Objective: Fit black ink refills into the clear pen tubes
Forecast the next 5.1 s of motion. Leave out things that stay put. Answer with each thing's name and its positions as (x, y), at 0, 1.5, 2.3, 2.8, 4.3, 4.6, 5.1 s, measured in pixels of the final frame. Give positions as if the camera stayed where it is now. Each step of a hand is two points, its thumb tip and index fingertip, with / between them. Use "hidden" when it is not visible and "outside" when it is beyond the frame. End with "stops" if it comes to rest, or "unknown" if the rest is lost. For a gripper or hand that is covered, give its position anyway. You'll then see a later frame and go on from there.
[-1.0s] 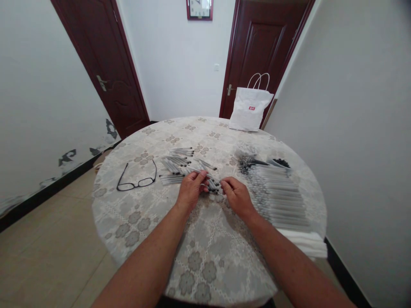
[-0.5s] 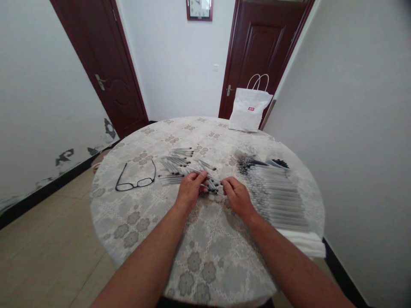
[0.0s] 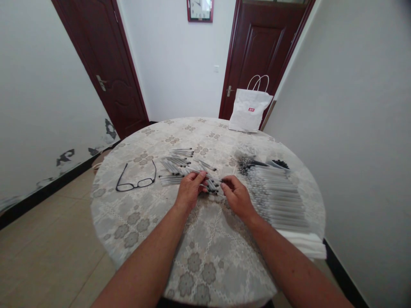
clear pen tube: (206, 178) (206, 177) (203, 176) (205, 177) (202, 179) (210, 185) (208, 192)
left hand: (206, 172)/(207, 175) (207, 172)/(206, 176) (199, 168)/(199, 173) (209, 173)/(207, 177) (207, 172)/(205, 180) (212, 179)/(212, 177) (211, 185)/(214, 182)
right hand: (223, 185)/(222, 182) (222, 184)/(222, 179) (230, 185)/(225, 185) (290, 157)/(288, 150) (257, 157)/(255, 157) (255, 160)/(253, 161) (247, 162)/(245, 161)

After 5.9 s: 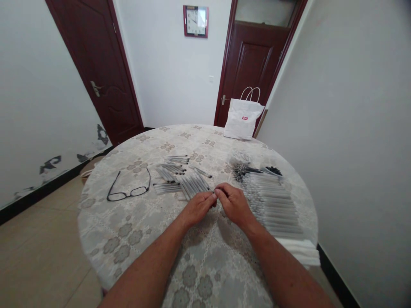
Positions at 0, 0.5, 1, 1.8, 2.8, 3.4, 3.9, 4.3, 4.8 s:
clear pen tube: (213, 198) (208, 201) (205, 194) (208, 191) (269, 183) hidden hidden hidden hidden
left hand: (217, 195)/(215, 210) (211, 191)/(215, 203) (202, 183)/(203, 182) (209, 184)/(207, 185) (183, 176)/(184, 178) (186, 177)/(186, 179) (206, 184)/(207, 186) stops
right hand: (217, 192)/(215, 194) (231, 185)/(226, 186) (239, 174)/(238, 174) (229, 200)/(226, 200) (265, 180)/(261, 178) (215, 199)/(217, 201) (220, 192)/(219, 203) (221, 190)/(220, 201) (223, 189)/(219, 194)

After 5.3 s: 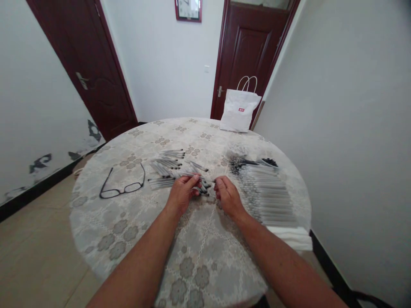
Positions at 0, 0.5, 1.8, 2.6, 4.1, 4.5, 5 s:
clear pen tube: (199, 179) (200, 179) (198, 180) (196, 181) (191, 178) (194, 180) (205, 189)
black ink refill: hidden hidden hidden hidden (236, 176) (250, 160) hidden
left hand: (200, 176)/(200, 177) (200, 177)/(200, 177) (199, 176)/(200, 177) (195, 173)/(194, 177) (191, 172)/(193, 176) (197, 175)/(198, 180) (208, 184)/(207, 183)

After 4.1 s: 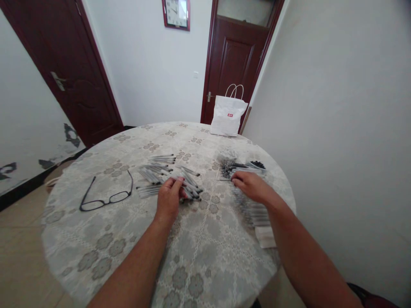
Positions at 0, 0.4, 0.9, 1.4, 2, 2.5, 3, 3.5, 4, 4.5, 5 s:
clear pen tube: (183, 184) (186, 186) (197, 194) (203, 200) (204, 198) (198, 197) (194, 195) (192, 189) (241, 203) (272, 199) (267, 199)
black ink refill: (227, 180) (239, 163) hidden hidden hidden hidden hidden hidden hidden hidden hidden
left hand: (183, 178)/(184, 182) (189, 181)/(190, 186) (200, 189)/(199, 189) (204, 197)/(209, 199) (208, 197)/(205, 209) (202, 190)/(198, 207) (194, 185)/(197, 182) (197, 186)/(195, 186) (193, 183)/(192, 185) (188, 180)/(186, 182) (184, 179)/(182, 181)
right hand: (234, 180)/(232, 183) (244, 162)/(244, 164) (219, 194)/(217, 193) (213, 186)/(211, 180) (209, 191)/(209, 195) (218, 184)/(217, 186) (225, 179)/(224, 180) (219, 182)/(216, 182) (240, 205)/(237, 203) (278, 201)/(273, 198) (276, 203)/(271, 200)

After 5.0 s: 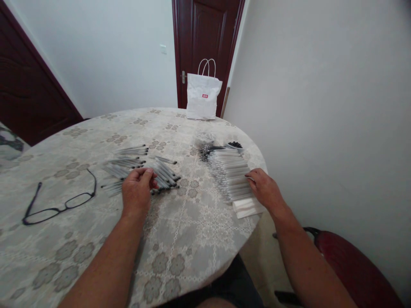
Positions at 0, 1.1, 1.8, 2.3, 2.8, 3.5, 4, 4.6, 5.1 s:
clear pen tube: hidden (167, 180) (159, 175) (161, 174) (159, 173) (158, 174) (160, 174) (158, 175) (156, 175)
left hand: (153, 171)/(152, 172) (123, 172)/(128, 173) (151, 169)/(153, 169) (156, 169)/(157, 171) (157, 170)/(157, 173) (157, 170)/(158, 172) (156, 171)/(158, 174) (154, 170)/(157, 173) (147, 168)/(149, 173)
right hand: (249, 179)/(245, 177) (179, 188)/(183, 187) (171, 180)/(172, 186) (173, 177)/(176, 186) (175, 175)/(176, 180) (175, 176)/(175, 177) (177, 176)/(176, 174) stops

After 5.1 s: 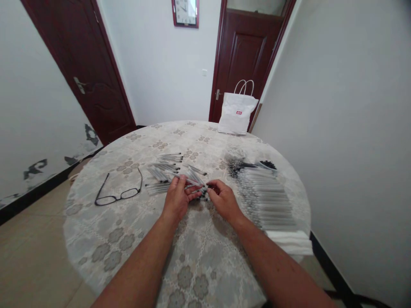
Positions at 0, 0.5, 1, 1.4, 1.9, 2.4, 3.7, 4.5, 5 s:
clear pen tube: (192, 183) (191, 183) (188, 181) (192, 181) (193, 181) (189, 184) (205, 190) (207, 195) (201, 196)
left hand: (187, 175)/(187, 180) (191, 176)/(191, 181) (192, 177)/(192, 182) (196, 179)/(194, 184) (194, 177)/(193, 184) (185, 175)/(187, 180) (205, 189)/(208, 200) (211, 191)/(206, 207) (201, 186)/(207, 194)
right hand: (210, 190)/(207, 187) (241, 180)/(235, 179) (231, 170)/(227, 169) (202, 191)/(197, 193) (201, 193)/(198, 189) (207, 197)/(204, 198) (207, 185)/(205, 183) (211, 187)/(208, 192) (227, 177)/(226, 176)

